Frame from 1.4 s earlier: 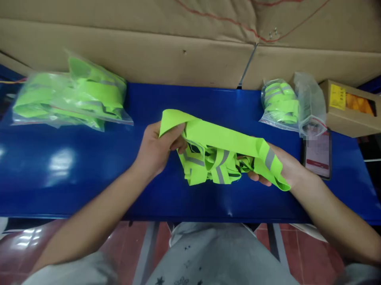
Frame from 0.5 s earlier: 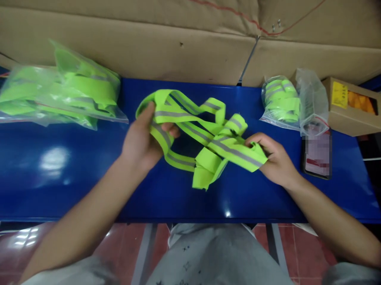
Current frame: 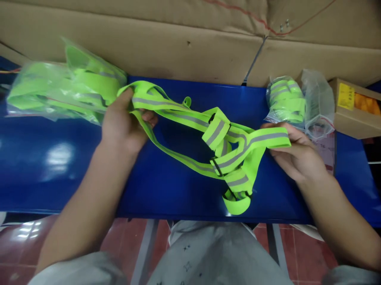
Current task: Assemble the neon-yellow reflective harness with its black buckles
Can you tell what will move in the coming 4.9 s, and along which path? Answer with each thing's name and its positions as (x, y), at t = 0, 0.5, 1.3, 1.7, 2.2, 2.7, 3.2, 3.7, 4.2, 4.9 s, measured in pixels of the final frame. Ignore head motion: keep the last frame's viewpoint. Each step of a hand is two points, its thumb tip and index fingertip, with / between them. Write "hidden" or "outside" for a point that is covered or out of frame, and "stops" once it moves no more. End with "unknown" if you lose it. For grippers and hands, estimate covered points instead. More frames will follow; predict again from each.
neon-yellow reflective harness with black buckles: (214, 141) (213, 130) (236, 138) (228, 145) (222, 142) (213, 120) (213, 140) (215, 148) (242, 142) (206, 141)
left hand: (137, 85)/(138, 98) (207, 145)/(209, 115) (180, 117)/(175, 111) (215, 160)/(221, 140) (209, 160)/(212, 128) (162, 105)/(155, 130) (204, 147)/(208, 143) (212, 163)/(208, 154) (198, 152)/(194, 136) (149, 106)/(141, 121)
right hand: (266, 146)/(271, 138) (228, 168)/(231, 139) (287, 129)/(250, 152) (290, 156)/(238, 166) (313, 131)/(256, 154) (269, 145)/(290, 113) (259, 175)/(272, 117) (243, 165)/(242, 160) (285, 146)/(294, 128) (275, 151)/(258, 130)

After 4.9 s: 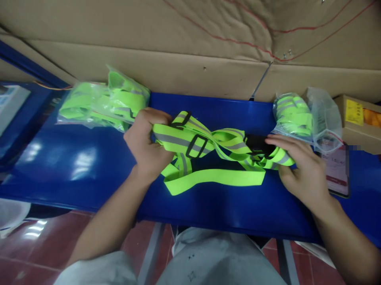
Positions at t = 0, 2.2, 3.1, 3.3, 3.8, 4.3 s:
neon-yellow reflective harness with black buckles: (217, 150) (231, 154) (212, 144) (207, 144) (215, 154) (204, 154)
left hand: (174, 121)/(166, 132) (217, 157)/(226, 137) (226, 176)/(238, 156) (243, 195)/(247, 161) (223, 171)/(232, 161) (215, 151)/(226, 146)
right hand: (283, 162)/(265, 142) (266, 165)/(268, 147) (262, 172)/(252, 164) (251, 179)/(243, 174) (242, 177)/(250, 143) (277, 152)/(289, 128)

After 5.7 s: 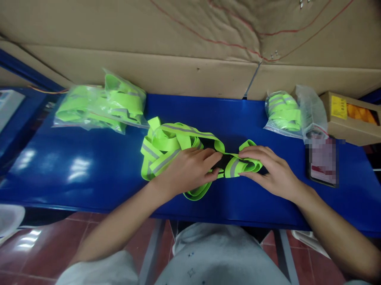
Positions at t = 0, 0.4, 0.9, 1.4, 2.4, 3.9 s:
neon-yellow reflective harness with black buckles: (190, 152) (190, 151) (196, 148) (196, 149) (195, 148) (175, 132)
empty clear plastic bag: (312, 113) (312, 113) (312, 113) (306, 110) (308, 96) (310, 97)
small clear bag with a folded neon harness: (283, 113) (283, 113) (283, 113) (272, 112) stops
left hand: (216, 167)/(219, 159) (216, 169)/(218, 162) (209, 156)/(209, 147) (213, 160)/(213, 151) (214, 160)/(217, 151) (60, 100)/(75, 81)
right hand: (241, 172)/(238, 157) (247, 170)/(237, 164) (256, 148)/(278, 118) (263, 137)/(274, 114) (323, 116)/(310, 118) (296, 125)/(300, 121)

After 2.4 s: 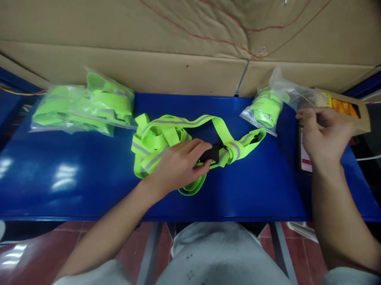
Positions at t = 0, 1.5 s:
neon-yellow reflective harness with black buckles: (188, 147) (166, 131)
left hand: (208, 158)/(210, 149) (35, 100)/(51, 80)
right hand: (311, 111)/(299, 114) (286, 120)/(290, 117)

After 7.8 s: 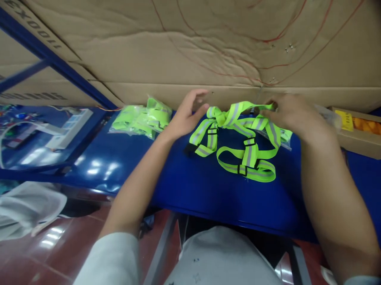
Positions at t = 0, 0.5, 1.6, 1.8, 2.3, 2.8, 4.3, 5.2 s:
neon-yellow reflective harness with black buckles: (239, 135) (234, 134) (223, 141) (225, 141) (212, 138) (211, 138) (228, 151) (229, 145)
left hand: (210, 111)/(208, 96) (198, 134)/(195, 133) (207, 144)/(199, 114) (205, 133)/(201, 121) (179, 118)/(170, 105) (162, 109)/(161, 107) (212, 140)/(210, 135) (199, 125)/(199, 127)
right hand: (261, 112)/(264, 106) (221, 139)/(212, 128) unknown

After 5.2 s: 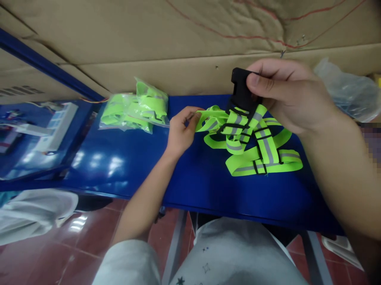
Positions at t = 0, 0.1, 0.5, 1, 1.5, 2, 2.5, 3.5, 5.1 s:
neon-yellow reflective harness with black buckles: (247, 136) (248, 137) (248, 137) (247, 141) (244, 130) (245, 129) (236, 139) (235, 129) (243, 146)
left hand: (205, 112)/(205, 114) (204, 112)/(203, 115) (200, 110)/(200, 112) (209, 119)/(208, 102) (229, 144)/(217, 146) (197, 122)/(202, 114) (197, 120)/(202, 111) (190, 120)/(186, 108) (209, 120)/(213, 118)
right hand: (240, 83)/(243, 90) (240, 85)/(242, 93) (242, 81)/(242, 89) (228, 96)/(229, 101) (239, 77)/(249, 83) (248, 67)/(256, 77) (215, 110)/(218, 107) (251, 87)/(247, 91) (220, 107)/(223, 118)

